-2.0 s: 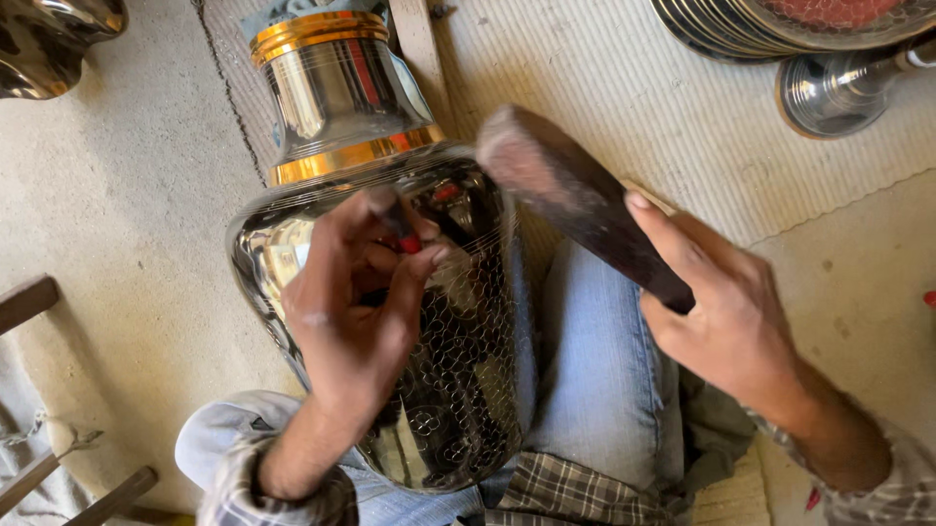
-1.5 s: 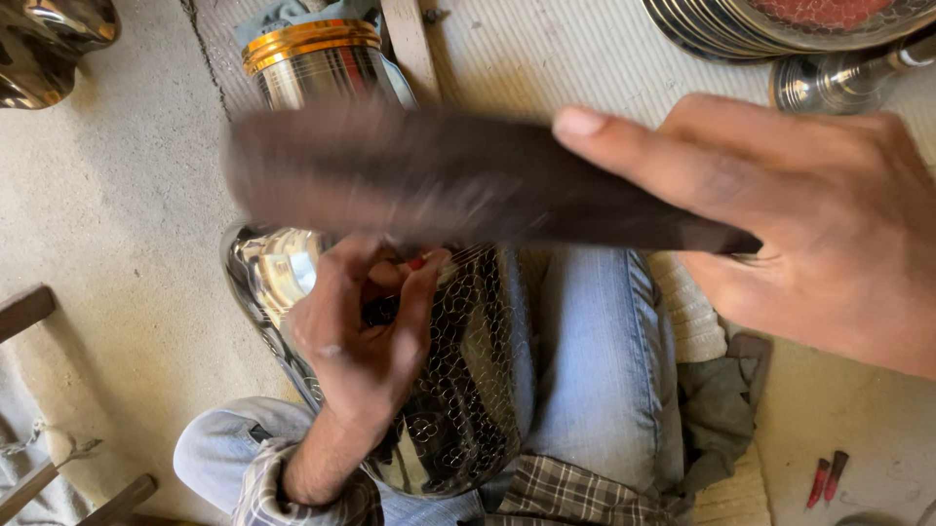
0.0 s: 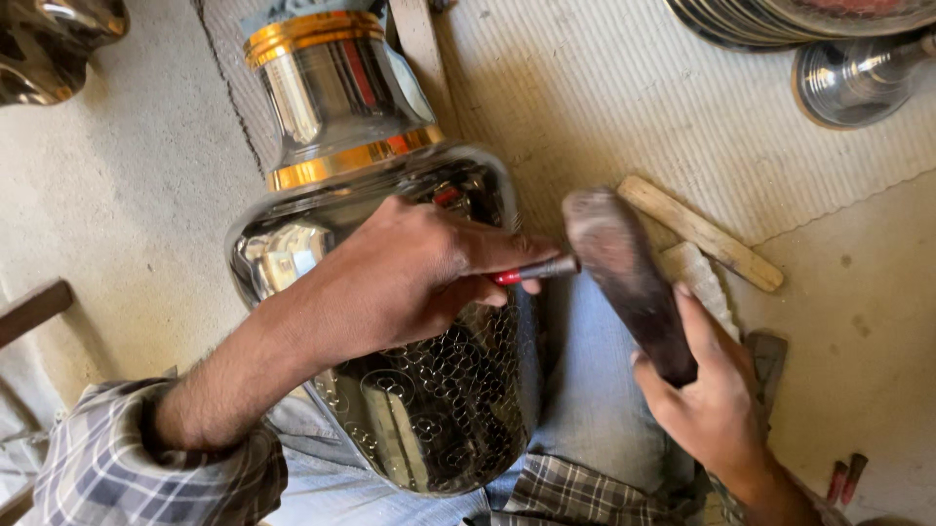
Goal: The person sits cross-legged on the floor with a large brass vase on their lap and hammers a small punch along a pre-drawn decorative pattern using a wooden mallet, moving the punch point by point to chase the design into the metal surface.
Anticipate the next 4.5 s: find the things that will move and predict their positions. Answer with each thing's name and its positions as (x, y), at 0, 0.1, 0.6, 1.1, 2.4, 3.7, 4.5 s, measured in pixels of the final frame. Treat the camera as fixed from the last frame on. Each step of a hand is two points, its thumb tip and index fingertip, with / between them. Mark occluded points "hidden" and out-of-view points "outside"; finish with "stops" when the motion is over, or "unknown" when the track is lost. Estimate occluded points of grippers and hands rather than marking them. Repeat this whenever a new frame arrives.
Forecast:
dark wooden mallet: (632, 285) (725, 281) (642, 306) (740, 302) (736, 312) (681, 228) (623, 120)
small metal punch with red band: (535, 270) (539, 277) (541, 271) (544, 258) (468, 228) (526, 253) (410, 247)
left hand: (503, 294)/(545, 261) (504, 294)/(550, 265) (498, 290)/(562, 263) (508, 279)/(565, 246) (467, 261)/(482, 203) (479, 278)/(526, 234) (425, 256)/(398, 211)
right hand: (638, 354)/(686, 285) (628, 371)/(679, 301) (630, 374)/(692, 315) (630, 371)/(734, 287) (626, 353)/(655, 338) (661, 329)/(708, 245) (666, 234)/(701, 80)

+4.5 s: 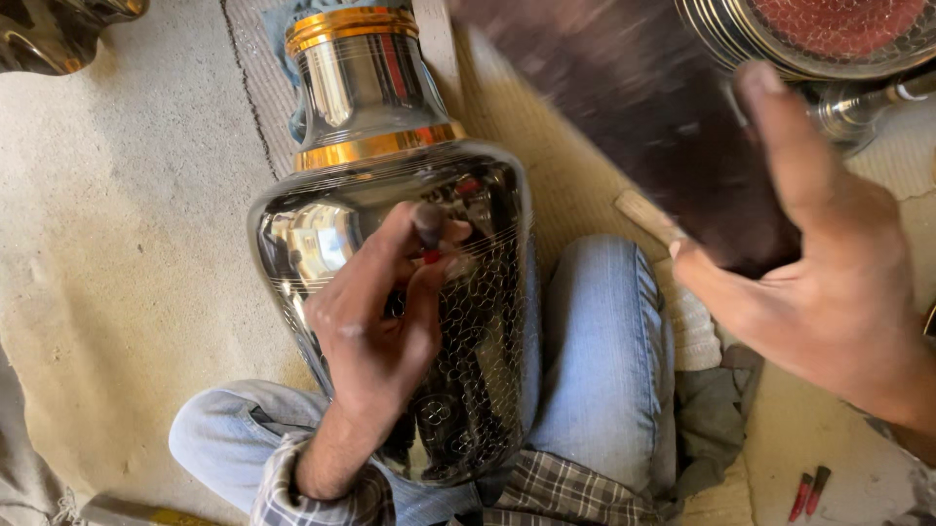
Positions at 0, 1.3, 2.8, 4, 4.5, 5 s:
dark wooden mallet: (643, 124) (633, 152) (503, 179) (583, 158) (482, 147) (446, 121)
small metal punch with red band: (429, 234) (454, 208) (403, 241) (399, 239) (395, 251) (366, 260)
left hand: (439, 246)/(422, 197) (461, 233)/(449, 184) (427, 243)/(377, 224) (423, 244)/(391, 196) (416, 254)/(380, 227) (410, 259)/(339, 250)
right hand: (671, 235)/(724, 89) (680, 245)/(718, 128) (691, 211)/(553, 132) (730, 234)/(669, 124) (694, 227)/(573, 134) (694, 192)/(569, 87)

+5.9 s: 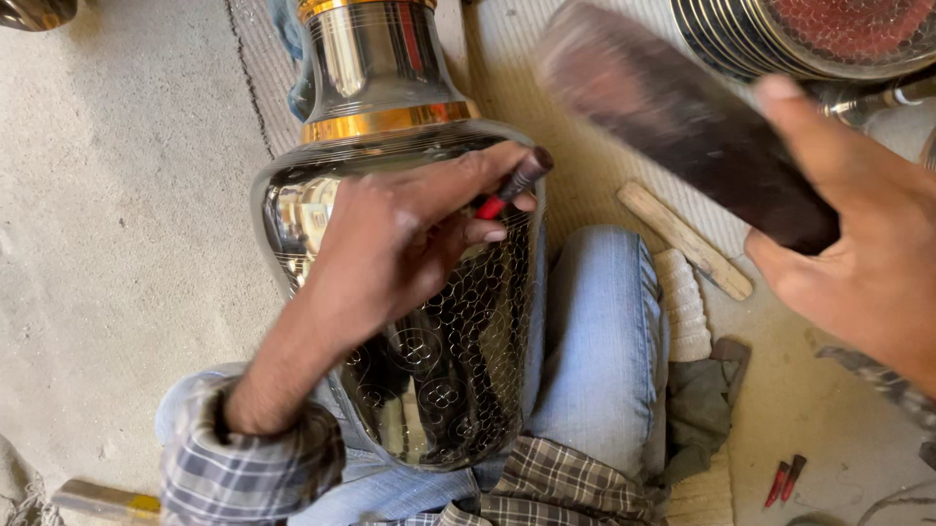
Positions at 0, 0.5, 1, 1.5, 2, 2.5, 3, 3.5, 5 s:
dark wooden mallet: (687, 129) (649, 194) (644, 315) (662, 278) (657, 277) (651, 269) (681, 284) (654, 280) (746, 324)
small metal punch with red band: (513, 184) (523, 198) (144, 315) (224, 278) (224, 272) (271, 316) hidden hidden (405, 191)
left hand: (497, 213)/(519, 157) (502, 226)/(550, 157) (156, 303)/(128, 284) (206, 289)/(208, 257) (216, 274)/(210, 249) (266, 312)/(263, 296) outside outside (423, 227)/(410, 155)
right hand: (754, 235)/(779, 97) (698, 272)/(720, 183) (610, 335)/(660, 255) (622, 297)/(661, 235) (620, 293)/(659, 229) (615, 286)/(652, 227) (637, 300)/(684, 240) (618, 290)/(652, 236) (633, 347)/(647, 348)

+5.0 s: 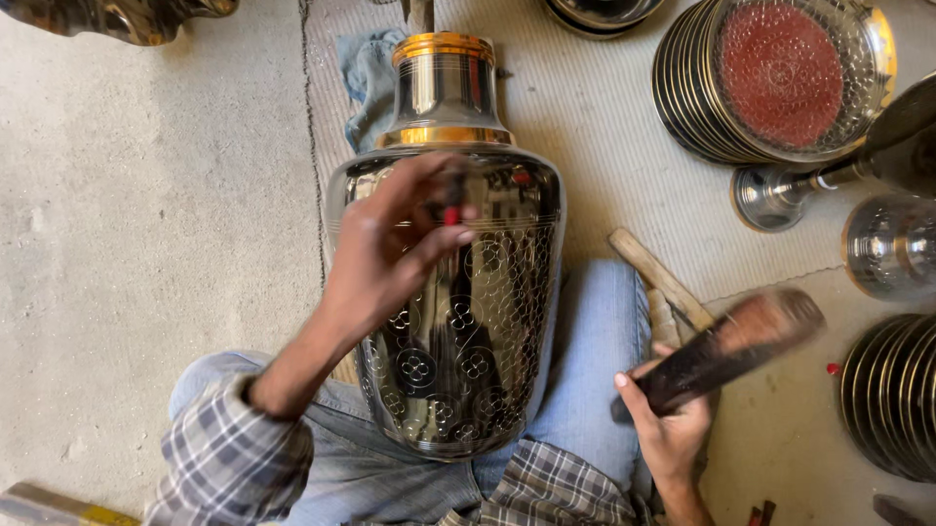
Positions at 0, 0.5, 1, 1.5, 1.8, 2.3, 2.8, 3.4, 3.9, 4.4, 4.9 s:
dark wooden mallet: (720, 354) (685, 347) (745, 317) (726, 276) (660, 276) (684, 303) (707, 318) (727, 280) (641, 191) (566, 122) (619, 153)
small metal punch with red band: (453, 197) (569, 202) (577, 218) (580, 225) (583, 233) (587, 254) (587, 273) (583, 249) (529, 189) (456, 196) (484, 186)
left hand: (462, 230)/(463, 168) (537, 226)/(584, 181) (552, 244)/(597, 204) (549, 253)/(611, 209) (550, 255)/(614, 216) (546, 272)/(612, 244) (543, 286)/(617, 270) (541, 262)/(611, 234) (514, 212)/(535, 160) (472, 222)/(446, 163) (497, 213)/(483, 155)
right hand: (622, 375)/(634, 375) (610, 386)/(641, 350) (656, 356)/(728, 317) (656, 330)/(720, 294) (643, 341)/(697, 285) (625, 357)/(706, 305) (626, 353)/(728, 321) (641, 338)/(726, 277) (667, 268)/(688, 172) (689, 180)/(613, 81) (708, 228)/(701, 115)

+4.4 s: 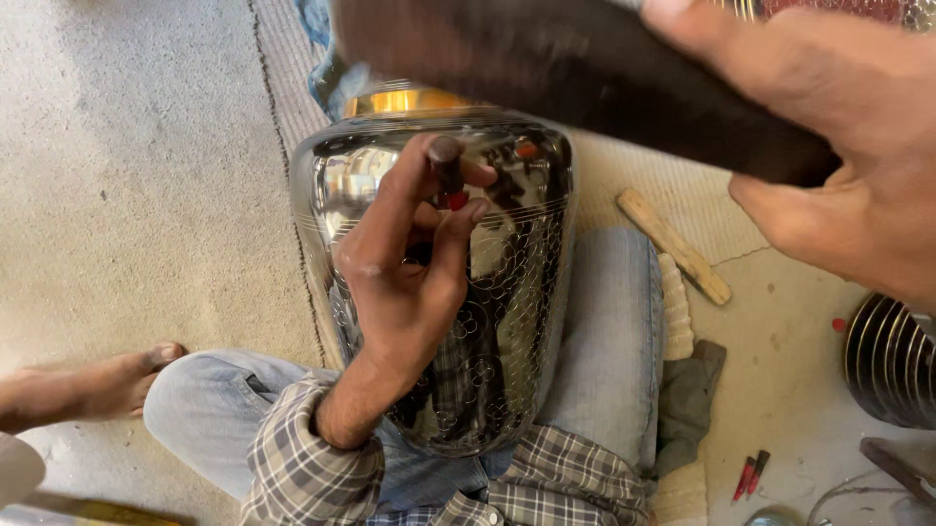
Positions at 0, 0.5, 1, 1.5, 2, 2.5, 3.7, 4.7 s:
dark wooden mallet: (585, 80) (645, 115) (828, 257) (671, 279) (732, 308) (643, 180) (485, 137) (836, 222)
small metal punch with red band: (449, 174) (482, 162) (569, 192) (589, 251) (585, 261) (523, 193) (393, 217) (534, 189)
left hand: (468, 202)/(434, 136) (498, 192)/(481, 125) (541, 226)/(591, 169) (553, 267)/(624, 230) (543, 272)/(615, 247) (502, 208)/(539, 156) (439, 227)/(381, 208) (518, 229)/(548, 155)
right hand: (735, 151)/(654, 26) (745, 203)/(762, 69) (713, 267)/(839, 217) (630, 336)/(688, 281) (619, 334)/(686, 305) (688, 260)/(739, 152) (690, 135)/(533, 78) (714, 314)/(858, 207)

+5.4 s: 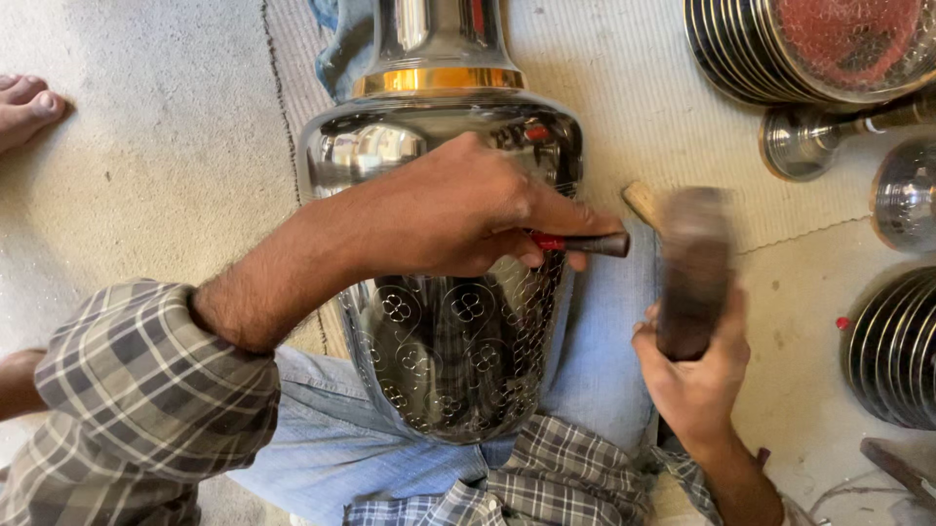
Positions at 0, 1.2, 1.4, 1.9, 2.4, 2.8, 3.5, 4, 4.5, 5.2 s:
dark wooden mallet: (695, 275) (547, 137) (511, 146) (599, 85) (728, 129) (757, 199) (577, 133) (441, 142) (850, 122) (635, 176)
small metal punch with red band: (582, 243) (438, 200) (423, 215) (472, 177) (538, 189) (573, 231) (445, 198) (394, 239) (448, 196) (532, 210)
left hand: (550, 260)/(624, 230) (458, 210)/(417, 145) (446, 217)/(396, 168) (487, 208)/(467, 147) (514, 220)/(549, 159) (532, 256)/(596, 208) (464, 223)/(439, 168) (444, 244)/(381, 214) (473, 224)/(442, 168) (512, 240)/(538, 183)
right hand: (640, 326)/(704, 277) (703, 177)/(612, 46) (713, 146)/(555, 79) (751, 150)/(707, 35) (703, 240)/(735, 111) (658, 308)/(722, 221) (708, 194)/(626, 83) (681, 148)/(507, 114) (706, 175)/(718, 134) (707, 258)/(735, 140)

